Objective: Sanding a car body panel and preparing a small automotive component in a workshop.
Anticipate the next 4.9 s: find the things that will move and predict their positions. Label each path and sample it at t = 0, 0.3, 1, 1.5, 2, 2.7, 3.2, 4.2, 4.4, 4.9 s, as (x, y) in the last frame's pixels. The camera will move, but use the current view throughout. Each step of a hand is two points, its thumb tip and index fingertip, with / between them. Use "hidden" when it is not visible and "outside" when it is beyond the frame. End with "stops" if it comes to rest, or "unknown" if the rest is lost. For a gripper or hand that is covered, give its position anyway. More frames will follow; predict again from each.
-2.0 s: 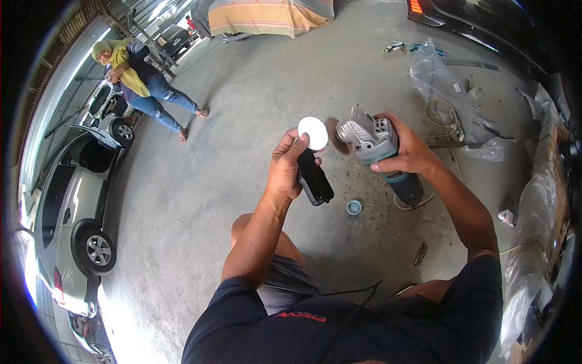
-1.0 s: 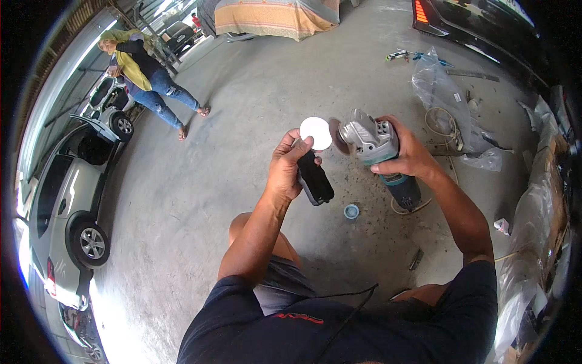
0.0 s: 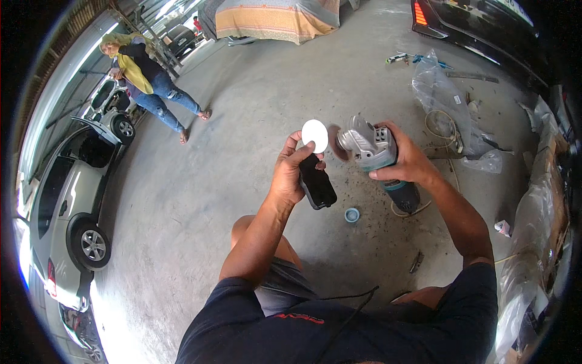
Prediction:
left hand: (314, 143)/(310, 132) (310, 139)/(302, 121) (315, 147)/(309, 130) (313, 140)/(306, 126) (309, 137)/(303, 124) (310, 140)/(304, 126) (309, 136)/(307, 129) (307, 136)/(304, 130) (311, 141)/(307, 132) (310, 138)/(304, 126)

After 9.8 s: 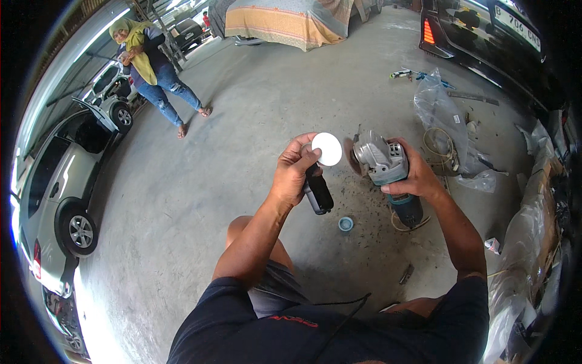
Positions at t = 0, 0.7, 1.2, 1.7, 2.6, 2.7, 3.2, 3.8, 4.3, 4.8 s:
small white round disc: (326, 149) (315, 143) (323, 146) (330, 149) (325, 142) (326, 143) (325, 135) (330, 144) (331, 143) (322, 140)
left hand: (320, 150)/(319, 137) (313, 149)/(306, 140) (319, 151)/(312, 145) (327, 154)/(324, 149) (323, 146)/(324, 144) (323, 147)/(324, 146) (321, 144)/(320, 145) (327, 151)/(326, 148) (327, 151)/(327, 148) (320, 146)/(320, 143)

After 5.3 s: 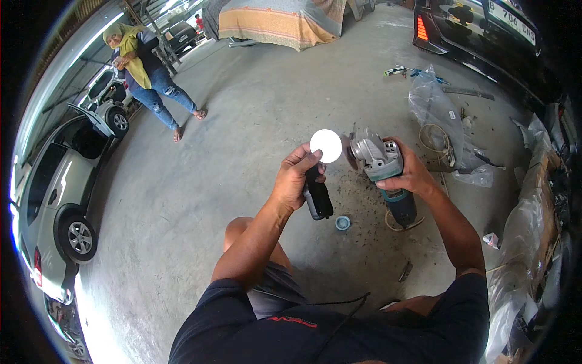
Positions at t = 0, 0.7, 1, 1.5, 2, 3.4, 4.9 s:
teal angle grinder: (388, 177) (407, 155) (419, 144) (442, 130) (436, 137) (420, 148) (414, 154)
small white round disc: (326, 146) (300, 139) (294, 130) (278, 120) (284, 119) (385, 167) (379, 185)
black phone-like device: (318, 194) (310, 184) (309, 175) (298, 164) (300, 166) hidden hidden
left hand: (320, 150)/(321, 149) (308, 146)/(301, 142) (296, 136)/(297, 129) (273, 127)/(282, 122) (279, 127)/(284, 126) (394, 198)/(393, 171) (409, 219)/(399, 203)
right hand: (382, 185)/(380, 143) (402, 145)/(399, 135) (424, 120)/(413, 124) (453, 104)/(442, 106) (444, 111)/(433, 113) (422, 119)/(421, 119) (420, 139)/(402, 132)

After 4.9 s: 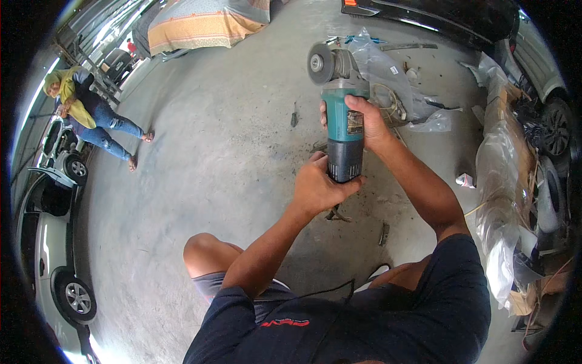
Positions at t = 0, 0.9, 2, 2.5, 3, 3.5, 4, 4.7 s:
teal angle grinder: (344, 114) (400, 155) (407, 190) (411, 192) (415, 195) (416, 196) (416, 196) hidden
small white round disc: (317, 157) (304, 155) (304, 161) (308, 162) (313, 161) (306, 158) (350, 134) hidden
black phone-like device: hidden (304, 198) (309, 199) (313, 200) (317, 199) (312, 194) (336, 151) hidden
left hand: (359, 183)/(345, 169) (304, 162)/(308, 160) (303, 166)/(304, 164) (307, 167)/(308, 165) (309, 171)/(313, 164) (303, 169)/(300, 163) (341, 156)/(336, 140) unknown
right hand: (344, 96)/(326, 96) (392, 152)/(393, 150) (400, 189)/(409, 193) (404, 191)/(416, 195) (409, 193)/(420, 200) (441, 192)/(444, 190) (363, 133)/(358, 136) unknown

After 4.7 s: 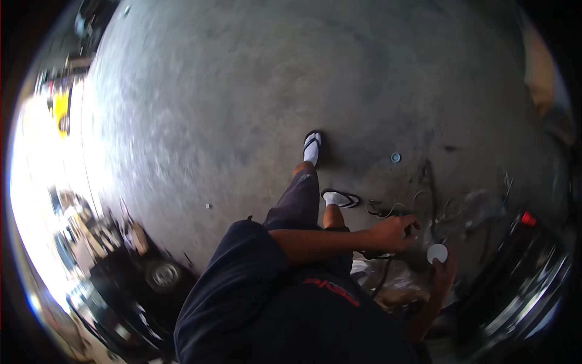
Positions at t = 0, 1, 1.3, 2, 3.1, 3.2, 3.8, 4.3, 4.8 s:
small white round disc: (437, 254) (459, 20) hidden hidden hidden hidden hidden hidden hidden
black phone-like device: (409, 229) outside outside hidden hidden hidden hidden hidden hidden
left hand: (411, 232)/(415, 220) outside outside unknown
right hand: (434, 261)/(442, 245) (464, 27)/(464, 12) unknown

